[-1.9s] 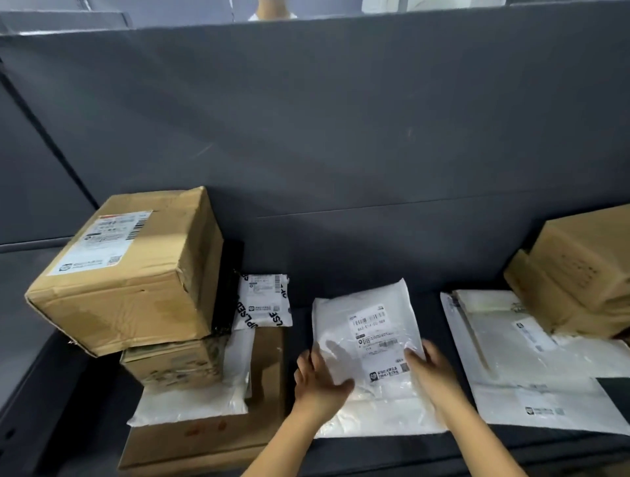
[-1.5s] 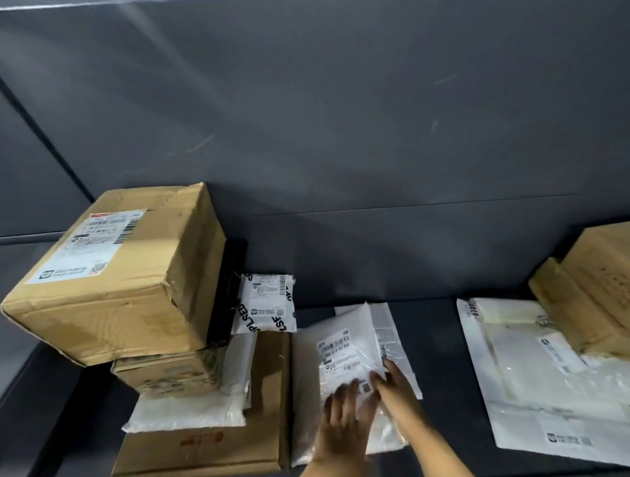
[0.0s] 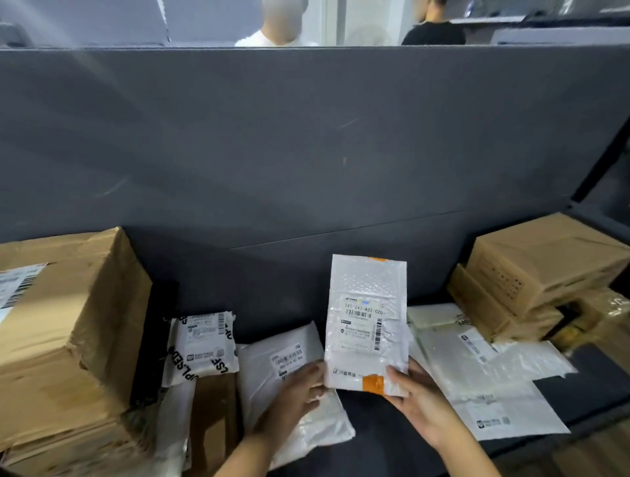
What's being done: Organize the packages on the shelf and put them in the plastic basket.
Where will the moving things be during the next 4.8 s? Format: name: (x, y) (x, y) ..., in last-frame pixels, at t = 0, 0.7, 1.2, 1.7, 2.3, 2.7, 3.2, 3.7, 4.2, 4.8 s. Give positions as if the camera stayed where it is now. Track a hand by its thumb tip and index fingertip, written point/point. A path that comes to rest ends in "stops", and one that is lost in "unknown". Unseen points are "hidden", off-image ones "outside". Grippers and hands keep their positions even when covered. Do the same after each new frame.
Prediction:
small white mailer with orange tape: (366, 323) (315, 305) (316, 313) (297, 383) (273, 389) (268, 368) stops
printed BoBo cardboard box: (546, 261) (546, 261) (546, 261) (546, 261) (546, 261) (546, 261) (546, 261) (541, 260) (540, 260) (533, 257)
left hand: (322, 368)/(332, 368) (287, 362)/(299, 344) (285, 370)/(290, 350) (265, 426)/(271, 406) (283, 448)/(271, 415) (371, 411)/(358, 376) (456, 334)/(431, 319) (505, 264)/(470, 258) (517, 259)/(480, 247) (521, 254)/(470, 235)
right hand: (383, 371)/(377, 350) (342, 339)/(345, 322) (355, 340)/(343, 324) (334, 433)/(325, 402) (307, 434)/(305, 400) (466, 466)/(470, 452) (565, 394)/(570, 403) (556, 275)/(540, 291) (557, 262)/(531, 279) (533, 287)/(583, 282)

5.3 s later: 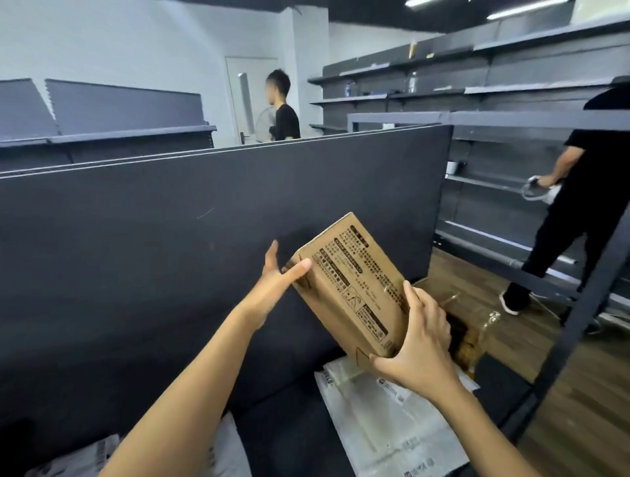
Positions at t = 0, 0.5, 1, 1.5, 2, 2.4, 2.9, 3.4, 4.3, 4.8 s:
printed BoBo cardboard box: (352, 290) (336, 337) (290, 354) (301, 453) (314, 336) (315, 310) (274, 297) (350, 416) outside outside
left hand: (311, 259)/(278, 238) (264, 296)/(284, 280) (226, 328)/(227, 288) (228, 372)/(275, 330) (207, 331)/(232, 327) (243, 375)/(252, 334) (176, 318)/(205, 297) (259, 401)/(280, 378) outside outside
right hand: (368, 357)/(404, 279) (372, 392)/(350, 342) (312, 399)/(355, 311) (324, 429)/(311, 385) (349, 354)/(347, 330) (334, 348)/(384, 322) (372, 335)/(364, 303) (450, 464)/(438, 419) outside outside

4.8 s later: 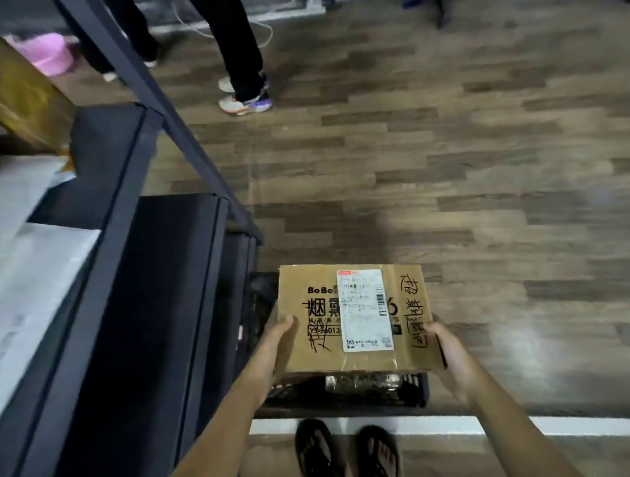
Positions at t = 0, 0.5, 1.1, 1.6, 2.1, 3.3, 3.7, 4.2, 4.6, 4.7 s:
printed BoBo cardboard box: (356, 318) (363, 316) (362, 312) (342, 334) stops
left hand: (292, 318)/(295, 311) (323, 313)/(311, 307) (316, 312)/(308, 303) (179, 303)/(175, 282) unknown
right hand: (420, 328)/(406, 326) (403, 326)/(404, 311) (393, 322)/(406, 305) (267, 285)/(276, 246) outside outside outside outside unknown

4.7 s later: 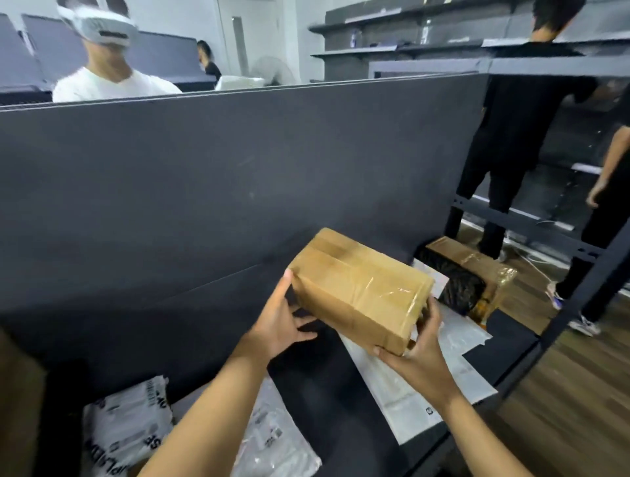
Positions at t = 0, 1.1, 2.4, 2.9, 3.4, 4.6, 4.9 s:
small taped cardboard box: (360, 290) (298, 328) (395, 343) outside outside outside outside
left hand: (291, 268)/(306, 275) (212, 391)/(232, 330) (343, 387)/(335, 337) outside outside outside outside
right hand: (369, 352)/(418, 289) (357, 348)/(356, 288) (477, 371)/(469, 352) outside outside outside outside

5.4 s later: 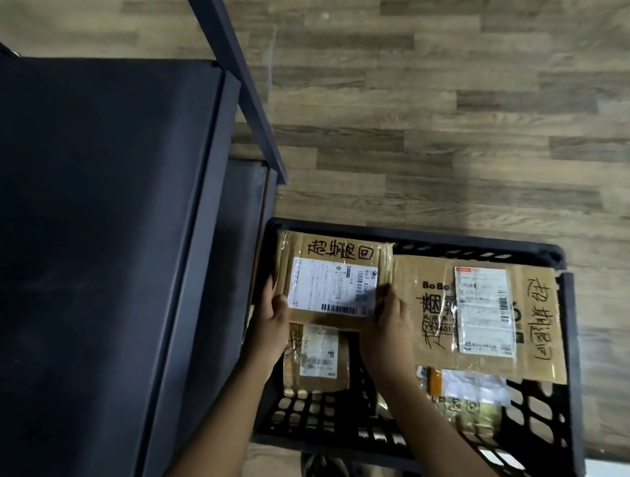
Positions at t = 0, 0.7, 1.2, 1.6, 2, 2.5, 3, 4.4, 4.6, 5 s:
left hand: (282, 294)/(271, 272) (302, 329)/(297, 283) (304, 333)/(293, 283) (277, 386)/(230, 291) unknown
right hand: (363, 321)/(381, 286) (339, 343)/(349, 289) (342, 349)/(362, 295) (274, 322)/(312, 224) unknown

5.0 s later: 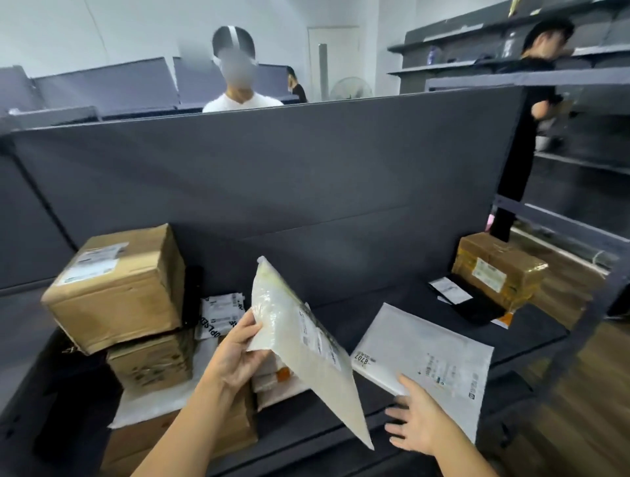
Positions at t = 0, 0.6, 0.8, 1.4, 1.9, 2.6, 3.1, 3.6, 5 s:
translucent bubble mailer with handwriting: (307, 344) (316, 300) (324, 292) (322, 280) (349, 293) outside outside outside outside
left hand: (262, 325)/(272, 302) (241, 301)/(250, 299) (254, 301)/(252, 301) (249, 280)/(247, 276) (274, 296)/(274, 294) (491, 444)/(496, 434) outside outside/(456, 476) outside
right hand: (385, 375)/(378, 403) (380, 311)/(385, 301) (387, 296)/(392, 282) (393, 284)/(391, 275) (422, 294)/(424, 280) outside outside outside outside

